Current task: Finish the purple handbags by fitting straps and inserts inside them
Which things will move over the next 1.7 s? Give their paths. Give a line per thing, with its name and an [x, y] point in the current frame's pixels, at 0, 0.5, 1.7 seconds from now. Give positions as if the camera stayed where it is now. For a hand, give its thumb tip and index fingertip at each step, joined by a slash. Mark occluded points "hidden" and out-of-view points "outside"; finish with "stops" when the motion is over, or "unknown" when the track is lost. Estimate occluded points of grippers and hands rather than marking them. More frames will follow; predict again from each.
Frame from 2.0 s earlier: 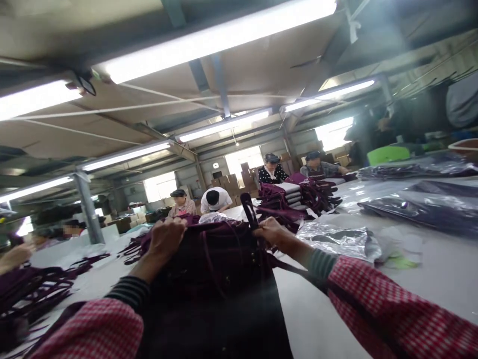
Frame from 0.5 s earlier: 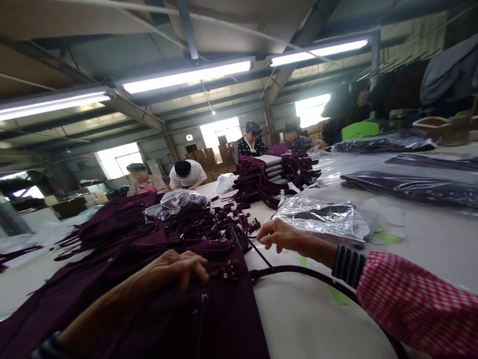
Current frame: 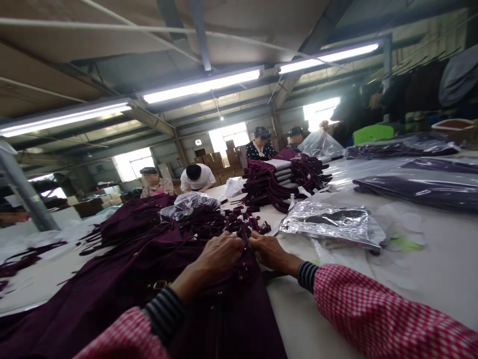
purple handbag with beige lining: [153, 299] [165, 295] [157, 295]
left hand: [239, 252]/[240, 256] [243, 251]/[246, 244] [264, 319]/[255, 311]
right hand: [259, 249]/[251, 248] [263, 260]/[261, 262] [250, 312]/[249, 303]

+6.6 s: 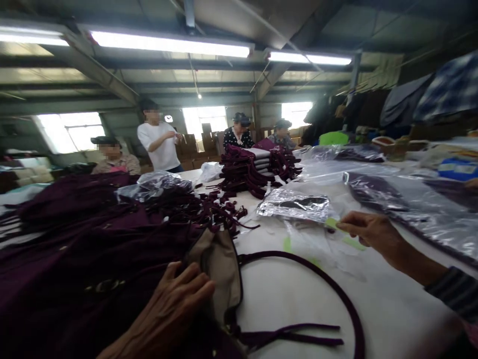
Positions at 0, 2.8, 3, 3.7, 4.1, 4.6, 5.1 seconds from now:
purple handbag with beige lining: [105, 294] hidden [83, 286] [105, 285] [144, 260] [142, 272] [142, 275]

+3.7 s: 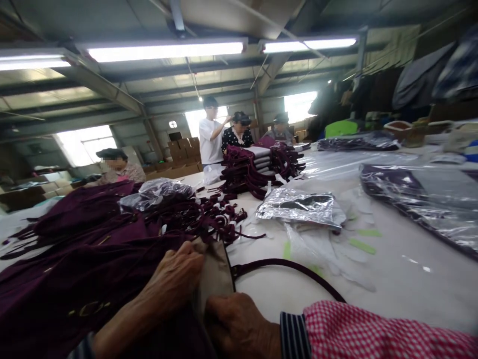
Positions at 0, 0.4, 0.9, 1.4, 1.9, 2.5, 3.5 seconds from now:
purple handbag with beige lining: [93, 304] [140, 272] [136, 285] [136, 288] [114, 308] [109, 311] [99, 308]
left hand: [201, 270]/[197, 278] [200, 278]/[197, 284] [198, 281]/[196, 287] [198, 279]/[195, 286] [194, 280]/[195, 286] stops
right hand: [214, 332]/[217, 328] [239, 291]/[236, 293] [304, 228]/[303, 235] [322, 229]/[324, 240] [315, 229]/[319, 239] [268, 266]/[270, 279] [246, 276]/[248, 272]

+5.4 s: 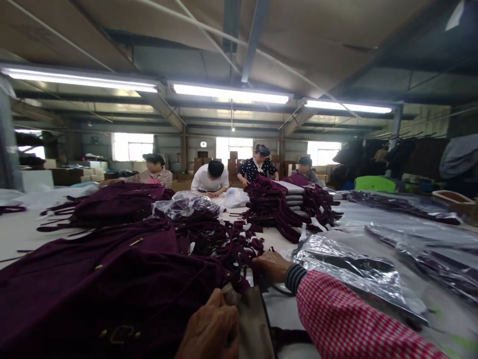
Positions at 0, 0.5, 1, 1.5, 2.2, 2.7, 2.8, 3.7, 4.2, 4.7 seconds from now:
purple handbag with beige lining: [123, 314] [117, 337] outside [137, 350] [141, 354] outside outside [127, 356] outside outside
coiled purple strap with white wrap: [252, 271] [300, 309] outside outside outside outside outside outside outside outside
left hand: [226, 340]/[230, 341] [229, 337]/[231, 342] [230, 334]/[231, 342] [229, 335]/[229, 343] [232, 335]/[228, 345] [232, 337]/[230, 344] [232, 337]/[230, 343] [229, 337]/[230, 344] [228, 335]/[228, 344] [233, 328]/[227, 337]
right hand: [265, 273]/[258, 272] [317, 313]/[302, 323] outside [344, 335]/[349, 350] [315, 340]/[318, 341] outside outside [328, 337]/[334, 350] [308, 336]/[316, 352] outside

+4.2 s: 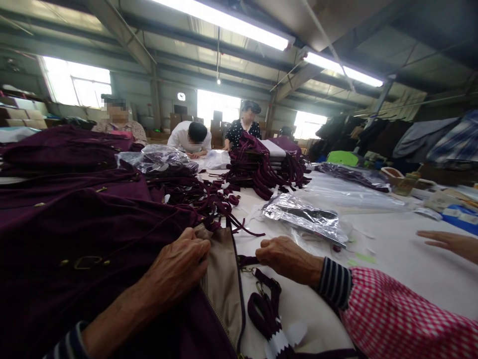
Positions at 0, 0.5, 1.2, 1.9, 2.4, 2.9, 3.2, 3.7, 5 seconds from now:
purple handbag with beige lining: [97, 279] [96, 282] [87, 285] [83, 293] [88, 292] [79, 301] [60, 314] [69, 306] [133, 232]
coiled purple strap with white wrap: [278, 337] [276, 344] [275, 347] [274, 334] [276, 334] [264, 327] hidden hidden hidden
left hand: [200, 259]/[199, 265] [204, 255]/[199, 261] [199, 256]/[197, 260] [199, 256]/[199, 260] [200, 256]/[200, 261] [202, 256]/[203, 261] [201, 271]/[202, 267] [204, 262]/[208, 241] [207, 260]/[209, 264]
right hand: [265, 257]/[268, 266] [262, 271]/[257, 277] [236, 268]/[240, 275] [222, 269]/[222, 274] [222, 271]/[224, 275] [218, 267]/[218, 272] [209, 271]/[208, 276] [193, 274]/[198, 270] [211, 275]/[216, 267]

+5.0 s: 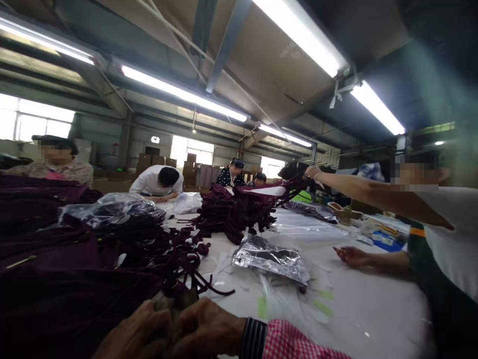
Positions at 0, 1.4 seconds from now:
purple handbag with beige lining: [71, 314] outside
right hand: [171, 356]/[178, 344] [196, 353]/[203, 338]

